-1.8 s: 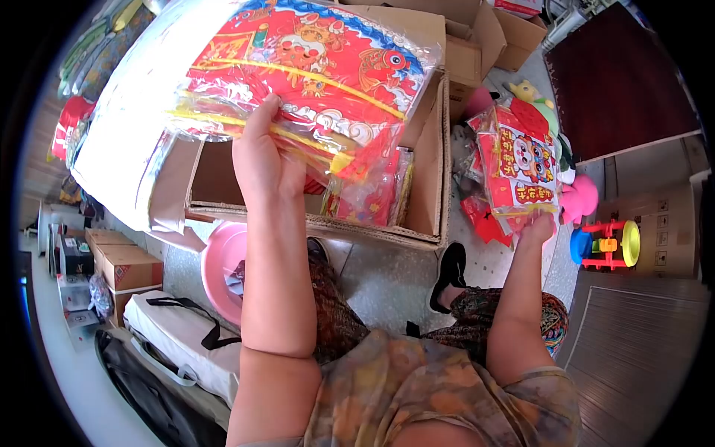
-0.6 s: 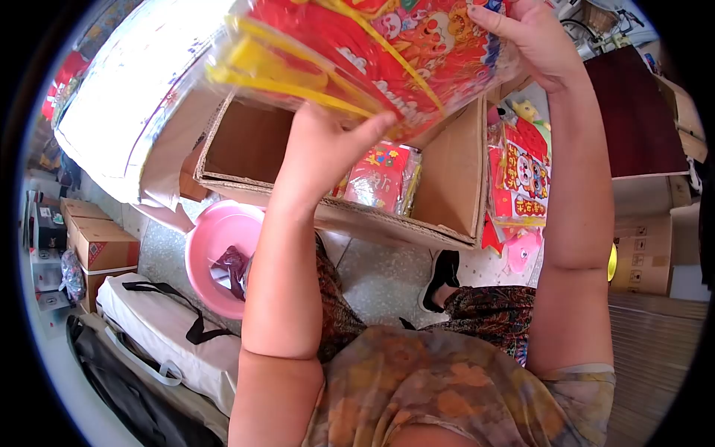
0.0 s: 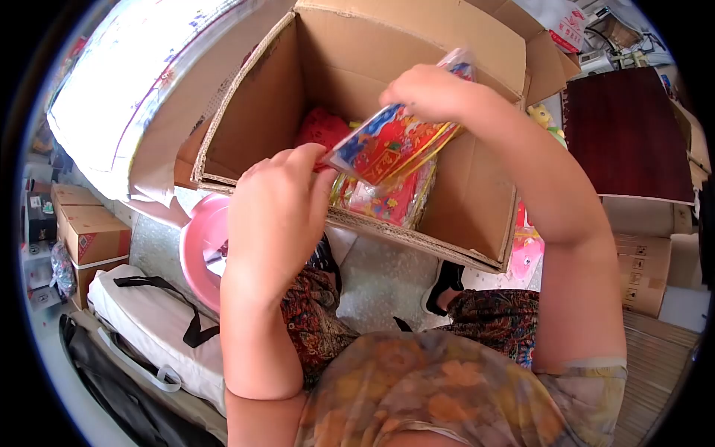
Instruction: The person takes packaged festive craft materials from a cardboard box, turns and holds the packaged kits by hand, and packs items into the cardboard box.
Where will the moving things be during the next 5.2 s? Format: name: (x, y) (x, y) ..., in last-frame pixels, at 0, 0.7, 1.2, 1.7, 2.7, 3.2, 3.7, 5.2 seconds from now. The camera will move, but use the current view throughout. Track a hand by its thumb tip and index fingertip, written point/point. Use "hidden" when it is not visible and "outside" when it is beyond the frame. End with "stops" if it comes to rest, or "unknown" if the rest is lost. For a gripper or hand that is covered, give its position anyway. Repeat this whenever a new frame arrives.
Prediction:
stack of red and blue packaged lantern kits: (400, 136) (396, 183) (395, 178) (400, 170) (399, 173) (399, 176) (394, 175) (498, 194)
left hand: (327, 174)/(318, 158) (358, 203)/(354, 162) (379, 208)/(370, 164) (386, 212)/(382, 159) (405, 216)/(408, 170) (396, 247)/(403, 193) (407, 251)/(419, 200) (496, 218)/(495, 197)
right hand: (413, 111)/(399, 108) (381, 172)/(382, 173) (370, 175)/(358, 167) (346, 203)/(337, 182) (350, 217)/(350, 203) (346, 219)/(353, 204) (347, 205)/(351, 200) (540, 204)/(536, 203)

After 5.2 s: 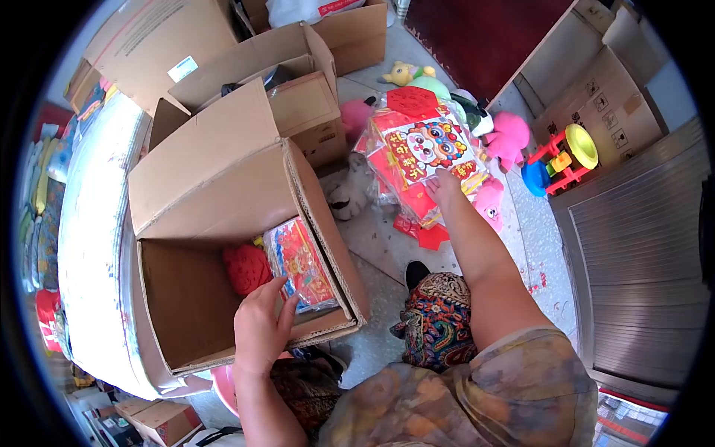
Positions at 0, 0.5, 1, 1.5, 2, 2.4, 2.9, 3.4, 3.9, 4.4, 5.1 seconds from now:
packaged lion-dance lantern kit: (427, 152) (430, 153) (357, 253) (285, 242) (286, 214) (291, 211) (314, 238) (287, 277) hidden hidden hidden
packaged lion-dance lantern kit: hidden hidden hidden (445, 148) (430, 139) (428, 135) (505, 175) (565, 113) (381, 225) (349, 261) (333, 249)
left hand: (294, 301)/(284, 283) (295, 300)/(285, 282) (279, 303)/(305, 270) (236, 281)/(242, 257) (237, 262)/(242, 242) (248, 258)/(243, 237) (272, 263)/(268, 238) (256, 277)/(258, 251) (254, 280)/(283, 259) (229, 285)/(279, 263) (274, 295)/(270, 266)
right hand: (436, 168)/(435, 170) (440, 163)/(441, 161) (418, 255)/(401, 218) (438, 185)/(427, 184) (454, 149)/(450, 152) (450, 142)/(452, 144) (557, 195)/(551, 181) (639, 130)/(625, 112) (457, 128)/(428, 118) (414, 139)/(397, 141) (414, 129)/(398, 118)

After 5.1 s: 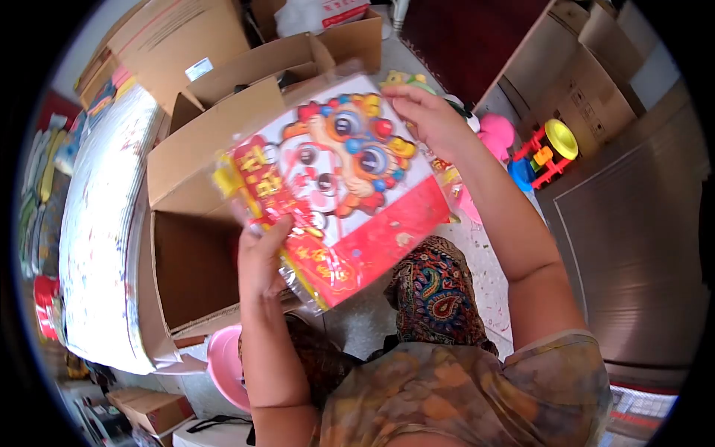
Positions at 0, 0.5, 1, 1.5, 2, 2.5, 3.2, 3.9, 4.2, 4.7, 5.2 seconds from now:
packaged lion-dance lantern kit: (335, 188) (280, 182) (304, 175) (315, 186) hidden hidden hidden hidden hidden hidden hidden
packaged lion-dance lantern kit: hidden (423, 153) (428, 145) (500, 80) (282, 175) (268, 177) (287, 163) (269, 178) (269, 175) (275, 177) (285, 175)
left hand: (286, 218)/(284, 200) (236, 218)/(238, 206) (264, 206)/(262, 194) (290, 203)/(285, 191) (283, 213)/(277, 194) (264, 214)/(272, 199) (261, 214)/(273, 200) (240, 220)/(246, 208) (244, 220)/(247, 206) (250, 213)/(258, 199) (255, 212)/(264, 199)
right hand: (396, 102)/(385, 98) (442, 192)/(442, 193) (438, 173)/(439, 173) (537, 116)/(533, 103) (317, 242)/(293, 215) (310, 257)/(270, 223) (300, 265)/(286, 231) (421, 155)/(420, 155) (432, 169)/(430, 169) (436, 158)/(433, 161) (485, 185)/(479, 185)

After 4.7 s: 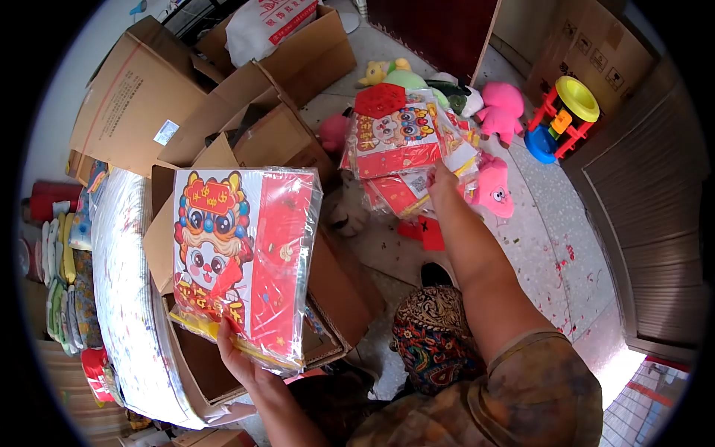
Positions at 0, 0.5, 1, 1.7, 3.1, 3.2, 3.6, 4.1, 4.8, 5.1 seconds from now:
packaged lion-dance lantern kit: (244, 263) (250, 261) (268, 257) (244, 302) hidden hidden hidden hidden hidden hidden
packaged lion-dance lantern kit: (452, 156) (451, 165) (453, 114) (339, 204) (323, 320) (326, 318) (319, 312) (241, 284) (256, 268) (262, 273)
packaged lion-dance lantern kit: (397, 137) (397, 137) (397, 137) (397, 137) (397, 137) (397, 137) (397, 137) (397, 137) (395, 142) (409, 163)
left hand: (223, 321)/(230, 297) (226, 321)/(234, 297) (247, 309)/(246, 290) (253, 317)/(252, 295) (221, 343)/(269, 305) (245, 343)/(276, 309) (272, 343)/(271, 304) (219, 340)/(217, 314) (226, 328)/(228, 303) (229, 331)/(231, 304)
right hand: (436, 160)/(433, 164) (500, 182)/(493, 182) (500, 145)/(492, 140) (357, 109)/(349, 84) (232, 240)/(218, 238) (233, 237)/(220, 236) (221, 219)/(211, 208) (436, 146)/(436, 151) (438, 165)/(447, 169) (455, 196)/(457, 198)

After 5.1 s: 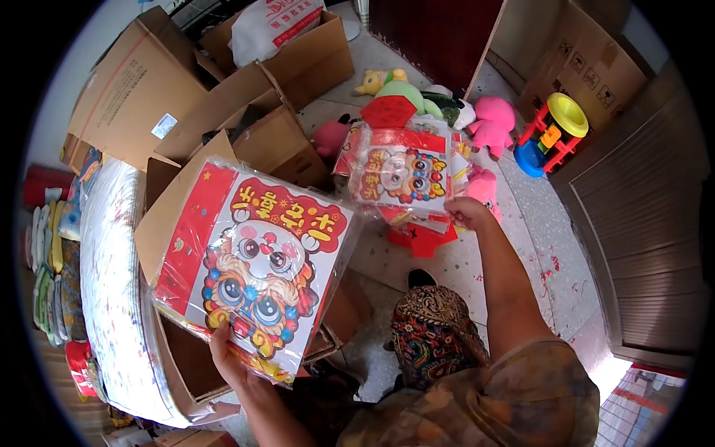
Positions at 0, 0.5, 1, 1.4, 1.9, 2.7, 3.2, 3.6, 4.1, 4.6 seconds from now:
packaged lion-dance lantern kit: (259, 268) (261, 264) (263, 263) (263, 264) (265, 265) (264, 267) (256, 277) (259, 283) (251, 289) hidden
packaged lion-dance lantern kit: (404, 170) (417, 182) (416, 182) (416, 181) (427, 185) (455, 175) (499, 118) (536, 136) (507, 124) (260, 286)
right hand: (445, 204)/(447, 206) (452, 214)/(448, 220) (455, 223)/(454, 225) (457, 222)/(466, 219) (475, 206)/(473, 214) (489, 191)/(488, 187) (535, 158)/(515, 150) (513, 172)/(488, 171) (485, 177)/(456, 181) (328, 272)/(329, 231)

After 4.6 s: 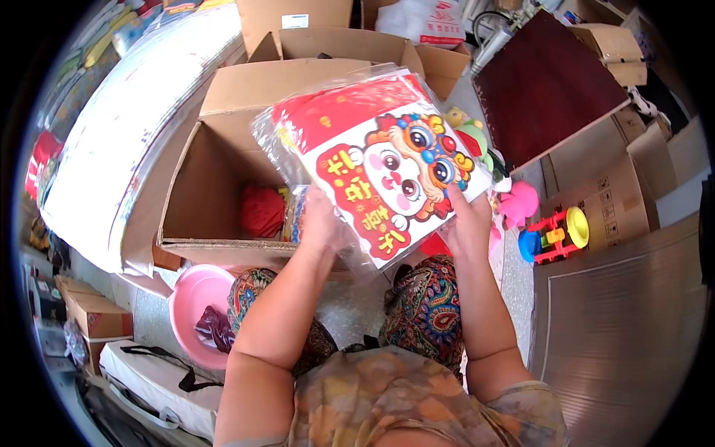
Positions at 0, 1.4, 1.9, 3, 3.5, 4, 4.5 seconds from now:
packaged lion-dance lantern kit: (380, 168) (390, 167) (404, 168) (331, 131) (327, 137) (340, 139) (354, 144)
left hand: (341, 176)/(346, 167) (316, 170)/(353, 160) (347, 177)/(357, 171) (292, 156)/(296, 147) (285, 156)/(287, 149) (295, 157)/(296, 151) (311, 157)/(310, 149)
right hand: (453, 185)/(460, 166) (454, 193)/(478, 180) (452, 194)/(475, 185) (462, 240)/(458, 241) (465, 240)/(464, 238) (476, 218)/(472, 220) (504, 233)/(502, 231)

